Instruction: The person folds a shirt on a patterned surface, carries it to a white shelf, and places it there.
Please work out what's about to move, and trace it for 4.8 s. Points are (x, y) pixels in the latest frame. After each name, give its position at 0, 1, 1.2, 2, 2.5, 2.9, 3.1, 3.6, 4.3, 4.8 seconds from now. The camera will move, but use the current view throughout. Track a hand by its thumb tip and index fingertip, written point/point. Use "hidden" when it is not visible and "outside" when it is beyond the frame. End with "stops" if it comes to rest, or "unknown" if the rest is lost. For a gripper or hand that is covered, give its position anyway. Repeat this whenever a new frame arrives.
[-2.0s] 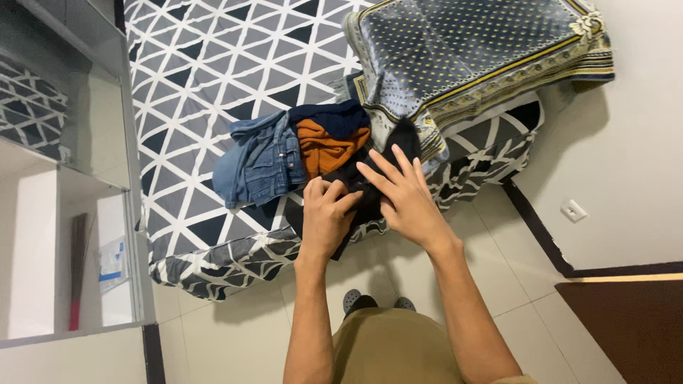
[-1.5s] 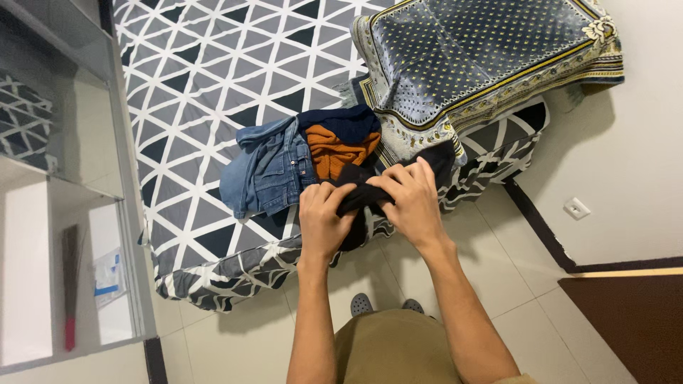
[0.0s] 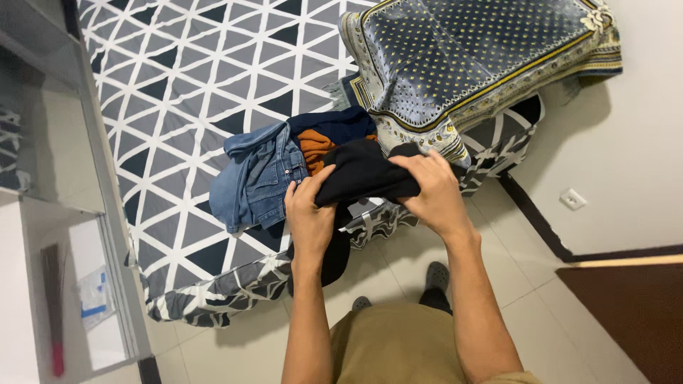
black garment with red logo: (363, 176) (446, 103) (453, 91) (461, 30) outside outside outside (504, 14) (494, 28) (494, 27)
left hand: (336, 193)/(332, 167) (399, 140)/(390, 123) (405, 135)/(401, 113) (411, 62)/(412, 35) outside outside (491, 8)/outside (481, 37)/(462, 27) (474, 47)/(461, 42) (474, 47)/(461, 42)
right hand: (392, 189)/(393, 159) (493, 101)/(491, 78) (494, 92)/(496, 68) (500, 37)/(507, 11) outside outside outside outside (530, 7)/(518, 6) (533, 5)/(522, 4)

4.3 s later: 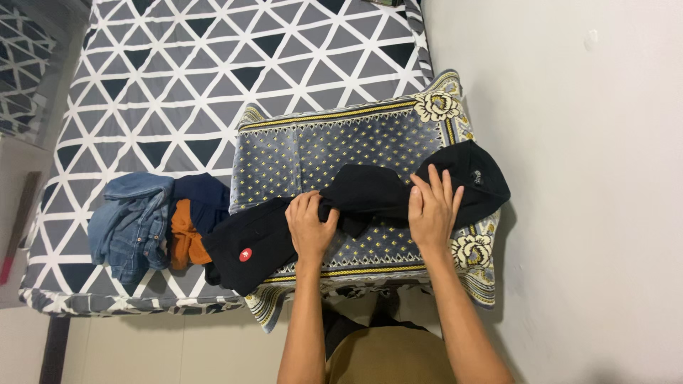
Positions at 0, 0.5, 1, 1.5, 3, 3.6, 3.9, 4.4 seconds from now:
black garment with red logo: (366, 196) (365, 196) (367, 198) (345, 194) (338, 200) stops
left hand: (334, 208)/(321, 197) (334, 209)/(321, 197) (336, 209)/(323, 198) (338, 217)/(324, 195) (286, 226)/(276, 191) (252, 230)/(259, 201) (309, 222)/(296, 194) (303, 218)/(292, 195)
right hand: (415, 190)/(413, 177) (417, 191)/(414, 179) (414, 195)/(420, 176) (351, 188)/(349, 172) (352, 189)/(350, 177) stops

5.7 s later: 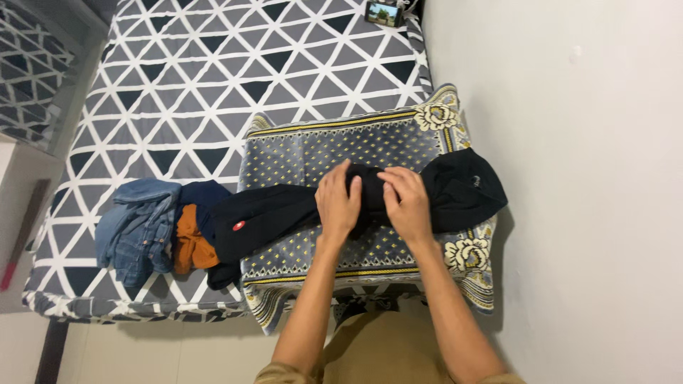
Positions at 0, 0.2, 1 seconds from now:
right hand: (386, 184)/(382, 174) (402, 187)/(404, 176) (406, 190)/(407, 180)

